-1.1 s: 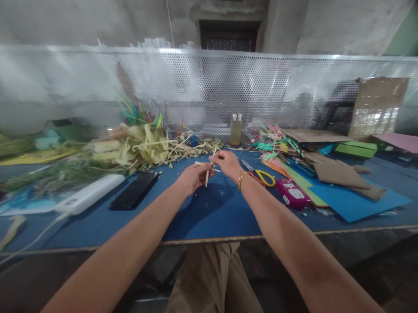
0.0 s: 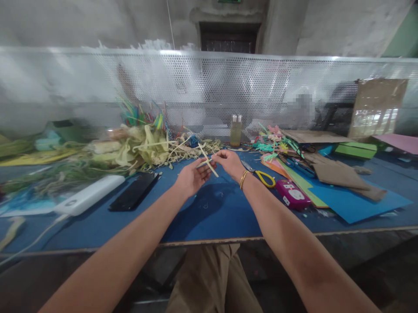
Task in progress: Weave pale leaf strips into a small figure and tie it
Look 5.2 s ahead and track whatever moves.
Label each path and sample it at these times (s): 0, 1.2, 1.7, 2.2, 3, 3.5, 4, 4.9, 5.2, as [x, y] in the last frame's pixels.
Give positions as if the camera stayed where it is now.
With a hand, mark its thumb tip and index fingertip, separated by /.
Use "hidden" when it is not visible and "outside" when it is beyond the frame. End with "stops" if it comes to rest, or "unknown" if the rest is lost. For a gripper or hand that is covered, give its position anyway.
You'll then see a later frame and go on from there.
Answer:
left hand: [204, 160]/[207, 160] [212, 168]/[210, 168] [213, 169]/[210, 169] [201, 156]/[206, 159] [214, 165]/[209, 166] stops

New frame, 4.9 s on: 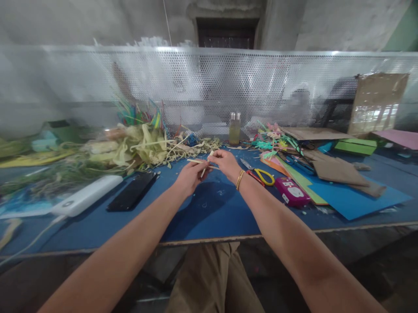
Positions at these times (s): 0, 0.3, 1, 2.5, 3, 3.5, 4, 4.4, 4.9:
left hand: [211, 163]/[208, 164] [211, 165]/[206, 166] [201, 157]/[204, 158] [208, 161]/[207, 160] [211, 163]/[209, 164] [212, 166]/[210, 167] [208, 164]/[206, 156] [211, 165]/[210, 159] [210, 162]/[208, 165]
right hand: [208, 157]/[212, 161] [209, 158]/[213, 161] [208, 154]/[211, 159] [213, 154]/[215, 153] [207, 159]/[210, 160] [208, 159]/[212, 161] [206, 158]/[207, 157] [210, 157]/[212, 159] [209, 157]/[211, 158]

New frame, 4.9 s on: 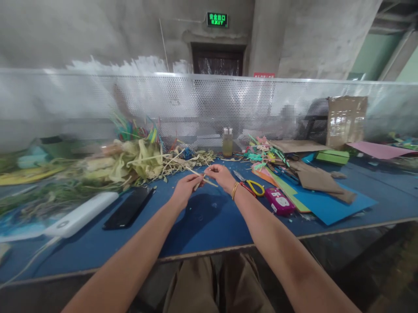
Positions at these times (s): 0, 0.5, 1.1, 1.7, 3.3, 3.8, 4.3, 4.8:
pale woven leaf strips: [202, 177] [202, 180] [205, 177] [205, 176] [213, 169] [207, 172] stops
left hand: [205, 177]/[204, 179] [205, 179]/[203, 179] [206, 180]/[204, 180] [205, 181]/[203, 182] [245, 293]/[248, 286] unknown
right hand: [204, 172]/[206, 172] [202, 175]/[206, 177] [205, 171]/[209, 175] [200, 177]/[201, 173] [210, 171]/[215, 170] [206, 176]/[208, 173] stops

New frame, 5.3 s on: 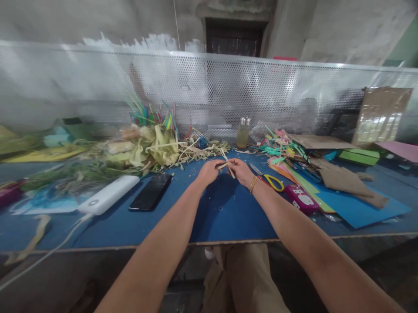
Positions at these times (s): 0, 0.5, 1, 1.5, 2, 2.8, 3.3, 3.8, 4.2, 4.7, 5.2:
pale woven leaf strips: [227, 163] [225, 165] [226, 163] [223, 168] [226, 166] [224, 162] [222, 161] stops
left hand: [219, 168]/[228, 164] [227, 168]/[227, 166] [227, 165]/[227, 163] [224, 169]/[222, 172] [229, 170]/[226, 168] [226, 163]/[225, 163] [225, 161]/[224, 164] [222, 159]/[218, 158] stops

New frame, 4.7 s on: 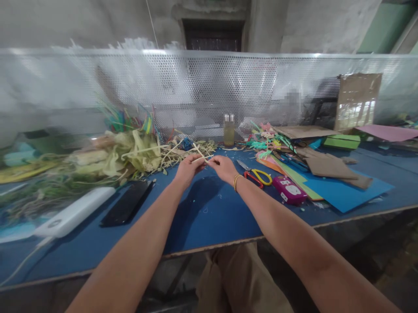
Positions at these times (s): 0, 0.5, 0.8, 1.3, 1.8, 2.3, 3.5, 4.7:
right hand: [208, 163]/[208, 166] [210, 160]/[208, 163] [209, 162]/[207, 163] [210, 160]/[210, 161] [210, 159]/[211, 161] [210, 159]/[212, 161] [209, 158]/[209, 157] [210, 156]/[212, 160]

